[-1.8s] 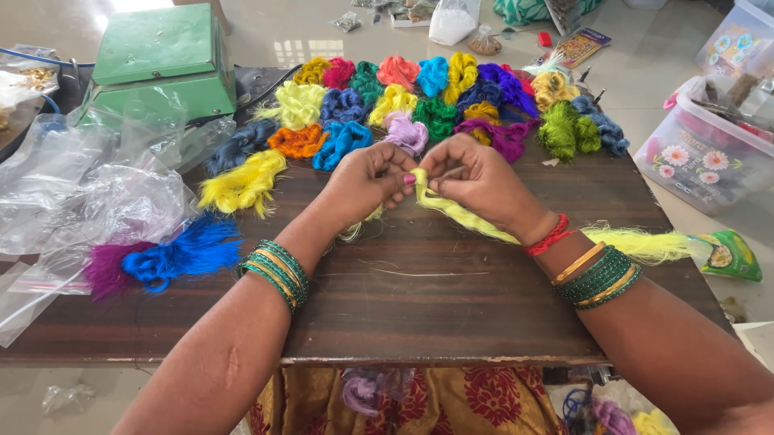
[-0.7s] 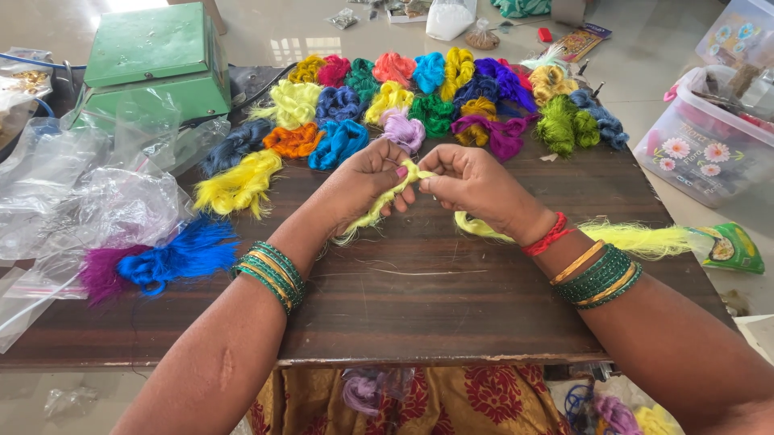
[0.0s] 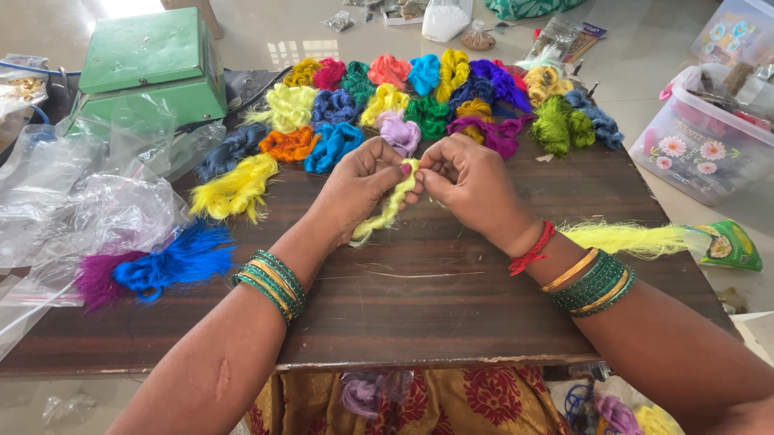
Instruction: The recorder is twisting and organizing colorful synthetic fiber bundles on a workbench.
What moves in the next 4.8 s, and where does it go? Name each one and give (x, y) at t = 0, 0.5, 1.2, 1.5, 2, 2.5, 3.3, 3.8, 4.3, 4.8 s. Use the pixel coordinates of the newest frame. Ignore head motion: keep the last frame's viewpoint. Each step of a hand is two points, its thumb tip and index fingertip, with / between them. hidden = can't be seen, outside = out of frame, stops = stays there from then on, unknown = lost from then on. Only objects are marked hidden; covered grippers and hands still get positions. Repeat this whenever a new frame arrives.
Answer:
long pale yellow fiber bundle: (409, 179) (417, 202) (415, 204) (416, 206) (410, 206) (484, 174) (413, 197) (486, 202) (443, 198) (488, 206)
left hand: (409, 165)/(405, 167) (418, 178)/(410, 176) (408, 174)/(398, 172) (422, 187)/(414, 165) (415, 187)/(412, 164) (399, 186)/(396, 176) (404, 201)/(404, 205) (379, 212)/(380, 217) (399, 207)/(402, 207) (394, 212)/(393, 210)
right hand: (419, 178)/(421, 172) (428, 178)/(429, 168) (426, 179)/(427, 168) (426, 175)/(429, 168) (420, 181)/(422, 171) (551, 180)/(519, 181) (412, 207)/(398, 167) (647, 136)/(643, 130) (470, 190)/(445, 178) (609, 135)/(609, 104)

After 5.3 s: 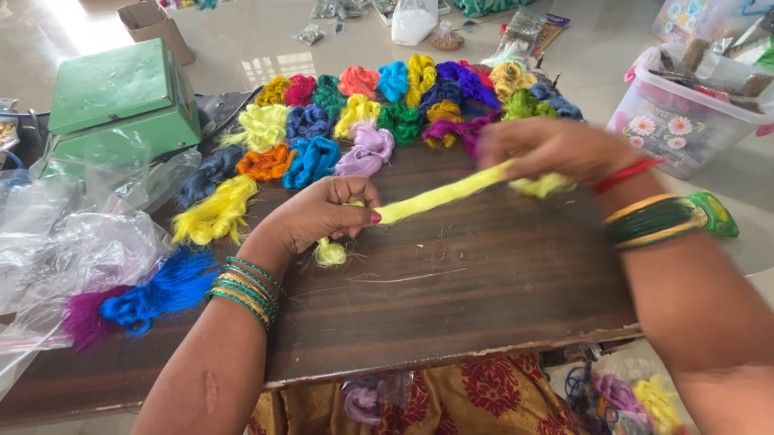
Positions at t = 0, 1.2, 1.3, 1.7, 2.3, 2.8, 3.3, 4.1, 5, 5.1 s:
long pale yellow fiber bundle: (441, 196) (459, 208) (461, 207) (476, 199) (462, 207) (420, 203) (456, 220) (443, 207) (455, 218) (454, 218)
left hand: (377, 219)/(375, 216) (372, 226)/(372, 222) (372, 224)/(373, 219) (375, 217)/(379, 218) (375, 222)/(371, 221) (379, 215)/(375, 212) (374, 212)/(370, 212) (358, 207)/(354, 209) (362, 214)/(357, 217) (364, 214)/(361, 216)
right hand: (507, 176)/(491, 167) (602, 140)/(596, 130) (574, 109)/(578, 97) (393, 222)/(372, 190) (607, 104)/(603, 78) (438, 194)/(415, 179) (621, 111)/(634, 98) (602, 120)/(594, 107) (636, 129)/(634, 96) (616, 106)/(602, 67)

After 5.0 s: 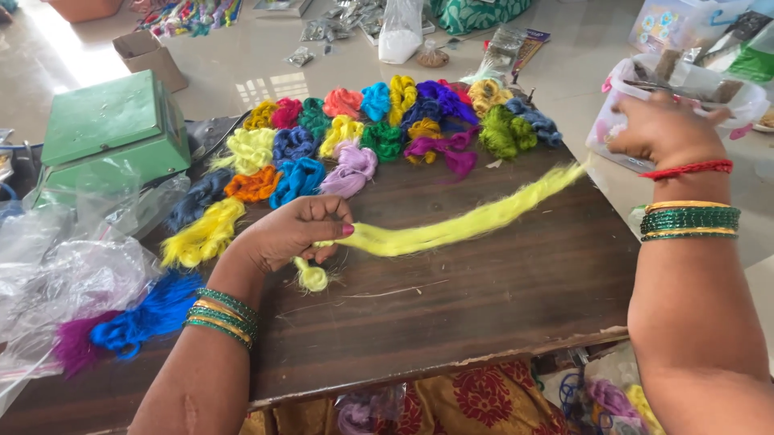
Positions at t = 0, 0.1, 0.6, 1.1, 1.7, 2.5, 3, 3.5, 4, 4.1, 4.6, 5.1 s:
long pale yellow fiber bundle: (441, 231) (441, 230) (379, 228) (441, 233) (408, 252) (446, 249) (430, 245) (423, 247) (374, 243) (377, 245) (435, 202) (383, 241)
left hand: (351, 231)/(347, 234) (354, 230)/(350, 233) (355, 227)/(352, 228) (347, 238)/(344, 240) (369, 234)/(365, 235) (344, 227)/(341, 227) (336, 242)/(331, 239) (313, 221)/(317, 212) (273, 261)/(280, 259) (287, 262)/(289, 247) (462, 214)/(456, 190) (403, 169)/(416, 176)
right hand: (613, 138)/(610, 107) (591, 119)/(575, 82) (402, 236)/(366, 202) (667, 190)/(662, 188) (387, 234)/(368, 201) (572, 209)/(559, 201) (598, 194)/(588, 184) (364, 240)/(342, 219) (497, 201)/(498, 215) (493, 207)/(494, 218) (473, 169)/(465, 181) (424, 220)/(426, 211)

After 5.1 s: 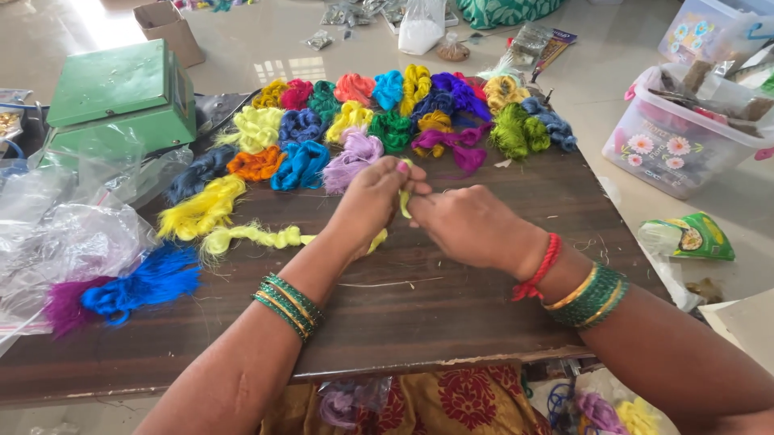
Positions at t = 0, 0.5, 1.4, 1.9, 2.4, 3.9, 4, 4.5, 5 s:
long pale yellow fiber bundle: (377, 238) (390, 254) (376, 253) (370, 253) (378, 246) (305, 241) (371, 247) (376, 239) (355, 239)
left hand: (404, 167)/(417, 175) (431, 201)/(441, 211) (415, 189)/(420, 195) (411, 196)/(418, 202) (419, 186)/(423, 190) (427, 198)/(423, 202) (426, 197)/(426, 203) (416, 179)/(422, 185) (405, 181)/(399, 184)
right hand: (420, 221)/(424, 212) (434, 179)/(432, 170) (429, 202)/(425, 197) (428, 205)/(428, 198) (438, 199)/(446, 192) (437, 206)/(428, 202) (436, 203)/(424, 201) (441, 186)/(432, 178) (463, 166)/(458, 162)

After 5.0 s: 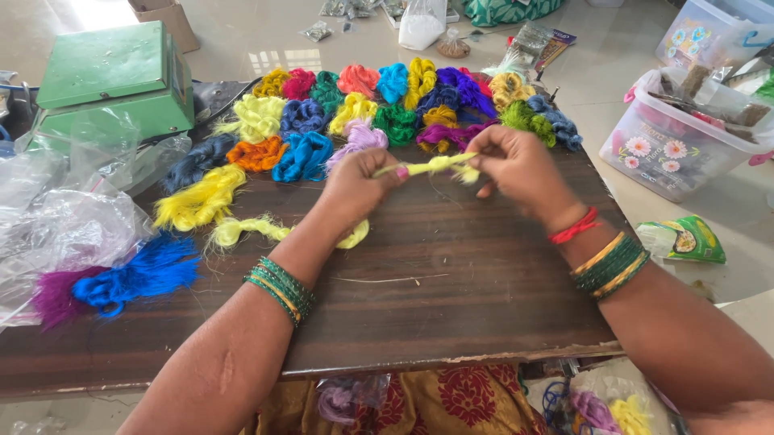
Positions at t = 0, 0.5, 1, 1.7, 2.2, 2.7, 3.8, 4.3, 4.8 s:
long pale yellow fiber bundle: (358, 232) (411, 181) (455, 152) (403, 158) (427, 206) (425, 198) (426, 177) (422, 173) (423, 151)
left hand: (410, 175)/(403, 177) (432, 188)/(431, 188) (402, 183)/(400, 193) (413, 197)/(420, 122) (425, 208)/(448, 184) (439, 217)/(443, 225) (427, 173)/(426, 171) (429, 176)/(429, 175) (385, 153)/(386, 150)
right hand: (469, 161)/(464, 157) (433, 205)/(415, 166) (561, 111)/(546, 93) (441, 232)/(441, 222) (468, 178)/(456, 170) (441, 184)/(421, 177) (460, 174)/(454, 158) (440, 185)/(436, 183) (488, 138)/(485, 152)

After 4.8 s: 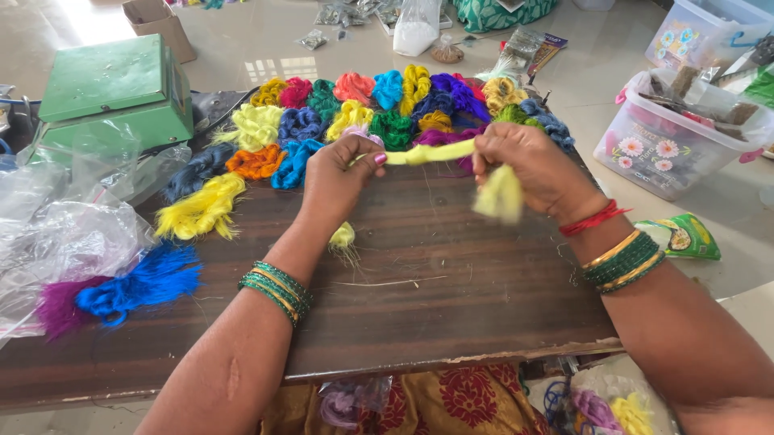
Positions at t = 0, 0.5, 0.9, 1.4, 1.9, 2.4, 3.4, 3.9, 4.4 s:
long pale yellow fiber bundle: (417, 155) (423, 157) (424, 174) (419, 199) (420, 188) (403, 161) (418, 173) (410, 191) (411, 168)
left hand: (380, 157)/(381, 155) (382, 164)/(363, 177) (387, 172)/(379, 188) (415, 191)/(415, 208) (411, 194)/(408, 214) (394, 155)/(405, 158) (409, 169)/(406, 188) (415, 173)/(420, 174) (406, 165)/(409, 173)
right hand: (479, 141)/(477, 155) (489, 143)/(487, 152) (487, 167)/(485, 174) (427, 216)/(407, 170) (448, 179)/(439, 180) (424, 213)/(417, 186) (448, 181)/(452, 175) (428, 208)/(422, 186) (447, 203)/(451, 199)

